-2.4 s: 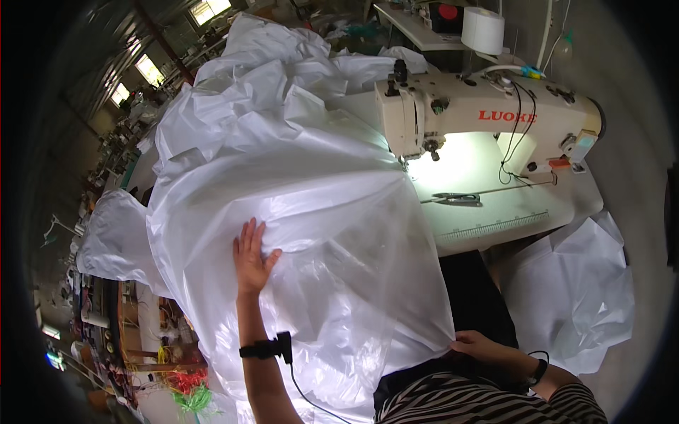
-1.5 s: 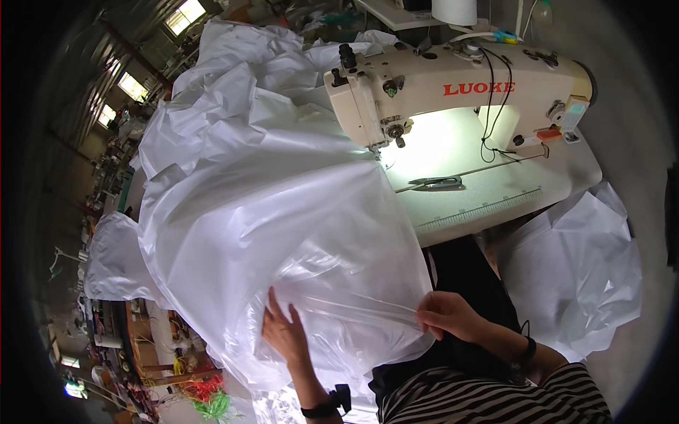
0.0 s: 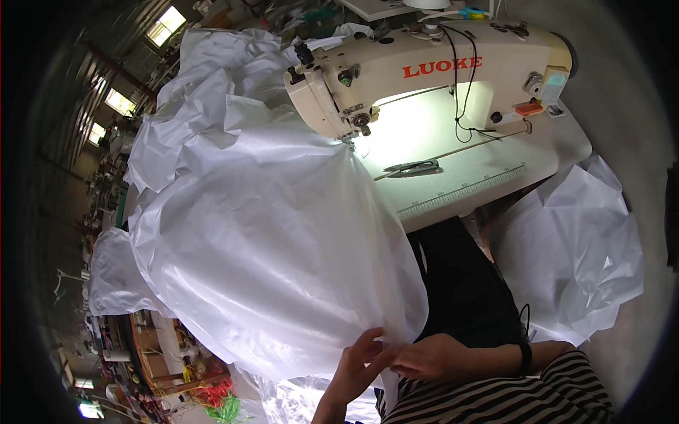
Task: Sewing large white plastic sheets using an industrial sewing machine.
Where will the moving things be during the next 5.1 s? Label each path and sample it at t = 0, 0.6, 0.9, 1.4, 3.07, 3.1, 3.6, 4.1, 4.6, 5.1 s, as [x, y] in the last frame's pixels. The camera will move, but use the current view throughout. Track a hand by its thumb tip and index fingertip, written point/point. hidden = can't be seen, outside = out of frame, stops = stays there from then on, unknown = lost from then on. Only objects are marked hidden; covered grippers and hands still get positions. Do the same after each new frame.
large white plastic sheet with clear layer: [278, 244] [279, 242] [271, 251] [265, 250] [258, 218] [257, 220] [274, 229] stops
left hand: [391, 352]/[387, 329] [379, 357]/[383, 341] [397, 359]/[404, 348] [399, 359]/[398, 349] [356, 257]/[343, 239] [353, 264]/[341, 247] [337, 271]/[330, 270] [343, 275]/[338, 273] [369, 283]/[363, 276] [362, 288]/[359, 285]
right hand: [397, 374]/[390, 363] [415, 332]/[418, 323] [419, 387]/[421, 377] [413, 378]/[410, 369] [393, 250]/[391, 236] [395, 263]/[393, 250] [453, 265]/[453, 250] [389, 273]/[397, 266] [389, 295]/[397, 288] [419, 308]/[436, 298]

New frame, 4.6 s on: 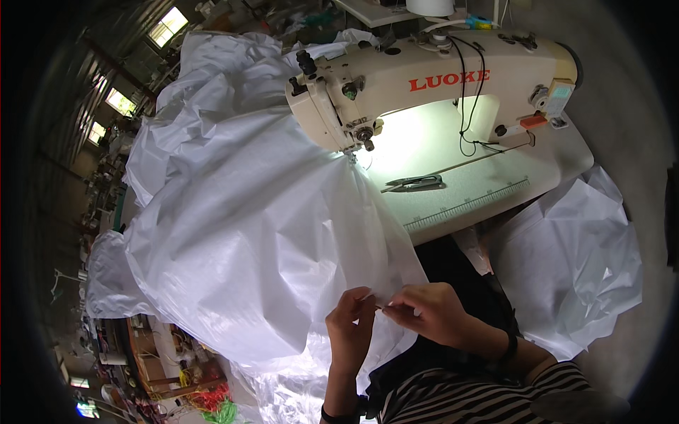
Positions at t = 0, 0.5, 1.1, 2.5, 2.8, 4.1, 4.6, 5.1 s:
large white plastic sheet with clear layer: [267, 244] [268, 244] [269, 244] [260, 238] [256, 245] [242, 228] [240, 222] [238, 220]
left hand: [370, 298]/[364, 292] [363, 304]/[360, 301] [378, 304]/[374, 300] [414, 306]/[417, 299] [428, 304]/[430, 293] [332, 218]/[336, 190] [299, 197]/[311, 185] [297, 185]/[308, 171]
right hand: [390, 312]/[399, 305] [420, 322]/[437, 312] [414, 350]/[421, 344] [387, 239]/[381, 211] [395, 269]/[389, 236] [360, 205]/[359, 191] [370, 213]/[365, 192] [369, 205]/[361, 183]

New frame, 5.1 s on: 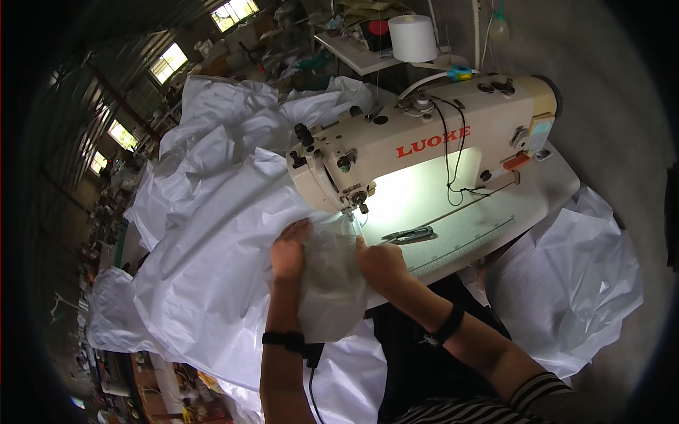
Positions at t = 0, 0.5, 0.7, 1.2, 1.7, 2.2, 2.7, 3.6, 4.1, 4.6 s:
large white plastic sheet with clear layer: [246, 270] [247, 269] [246, 270] [240, 279] [251, 275] [260, 283] [264, 313] [274, 283] [252, 288] [255, 294]
left hand: [301, 238]/[310, 226] [299, 234]/[307, 221] [298, 234]/[306, 220] [355, 281]/[349, 252] [381, 298]/[376, 270] [384, 380]/[388, 369] [373, 400]/[372, 384] [248, 272]/[221, 261] [251, 383]/[253, 376] [200, 370]/[204, 356]
right hand: [368, 255]/[360, 235] [370, 253]/[363, 231] [372, 252]/[363, 231] [373, 239]/[371, 230] [376, 196]/[380, 198] [405, 327]/[409, 333] [405, 302]/[384, 301] [479, 259]/[479, 247] [358, 304]/[344, 298] [519, 254]/[525, 234]

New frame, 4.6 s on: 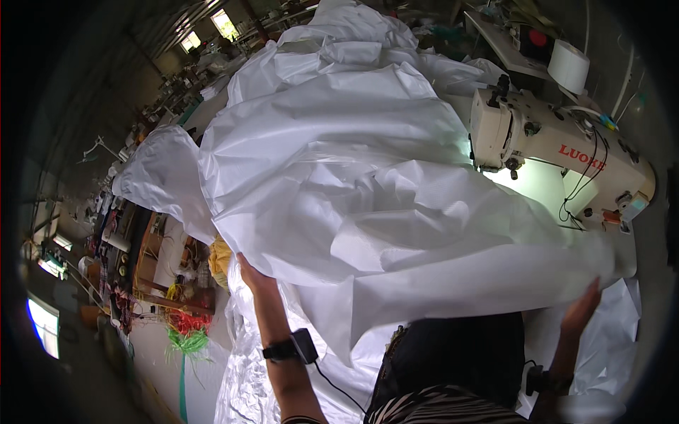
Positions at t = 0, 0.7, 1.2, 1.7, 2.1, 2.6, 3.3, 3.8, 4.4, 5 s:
large white plastic sheet with clear layer: [355, 201] [343, 228] [341, 231] [344, 230] [369, 227] [365, 188] [358, 173] [374, 182] [378, 198] [387, 197]
left hand: [235, 252]/[245, 241] [249, 334]/[257, 308] [266, 312]/[281, 296] [257, 307]/[275, 299] [216, 285]/[202, 272] [350, 178]/[333, 166] [350, 133]/[359, 123] [258, 347]/[273, 329] [391, 358]/[396, 304] [422, 281]/[426, 266]
right hand: [578, 293]/[590, 280] [451, 383]/[465, 346] [437, 363]/[436, 350] [404, 384]/[402, 377] [544, 300]/[554, 288] [446, 334]/[440, 334] [444, 322]/[441, 321] [458, 335]/[450, 330] [448, 332]/[445, 333] [480, 322]/[475, 309]

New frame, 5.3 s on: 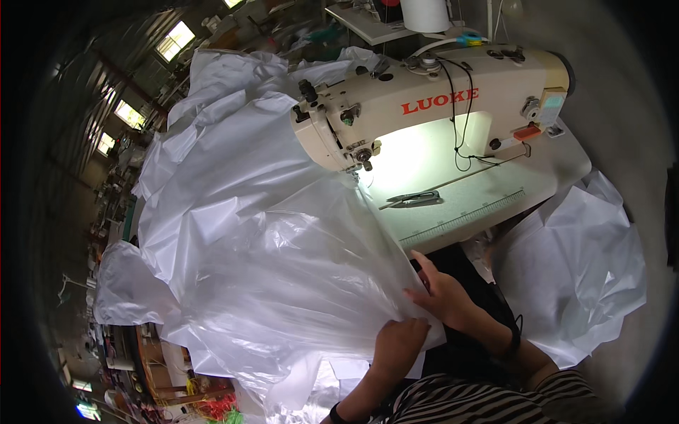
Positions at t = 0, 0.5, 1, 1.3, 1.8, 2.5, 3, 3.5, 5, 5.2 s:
large white plastic sheet with clear layer: [276, 244] [265, 231] [260, 224] [264, 230] [272, 237] [282, 236] [272, 238] [273, 232] [264, 237] [264, 230]
left hand: [422, 332]/[418, 329] [309, 254]/[291, 234] [285, 217]/[275, 201] [279, 275]/[271, 260] [378, 326]/[376, 327] [415, 325]/[413, 323] [348, 353]/[359, 354] [247, 379]/[244, 369] [325, 340]/[334, 330] [256, 334]/[249, 324]
right hand: [412, 289]/[414, 260] [397, 283]/[386, 249] [389, 247]/[390, 218] [417, 334]/[414, 323] [442, 318]/[436, 315] [445, 297]/[439, 293] [432, 293]/[425, 261] [401, 277]/[391, 242] [426, 311]/[415, 275] [408, 296]/[391, 262]

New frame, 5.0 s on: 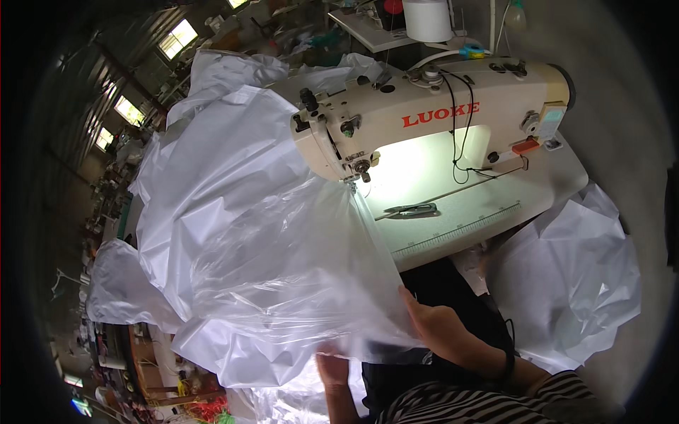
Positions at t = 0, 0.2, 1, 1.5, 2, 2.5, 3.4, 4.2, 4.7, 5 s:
large white plastic sheet with clear layer: [260, 244] [260, 237] [245, 221] [240, 213] [234, 211] [232, 213] [231, 207] [230, 209] [230, 210] [225, 214]
left hand: [319, 347]/[328, 338] [250, 339]/[243, 330] [323, 285]/[317, 255] [309, 257]/[309, 235] [340, 240]/[351, 226] [360, 242]/[362, 232] [358, 221]/[355, 216] [354, 216]/[350, 215] [349, 200]/[349, 198] [344, 206]/[343, 196]
right hand: [419, 321]/[410, 286] [402, 306]/[386, 273] [391, 246]/[384, 226] [390, 250]/[380, 231] [379, 229]/[374, 224] [381, 230]/[373, 222] [373, 224]/[375, 218] [378, 224]/[373, 216] [378, 209]/[376, 208] [373, 209]/[371, 207]

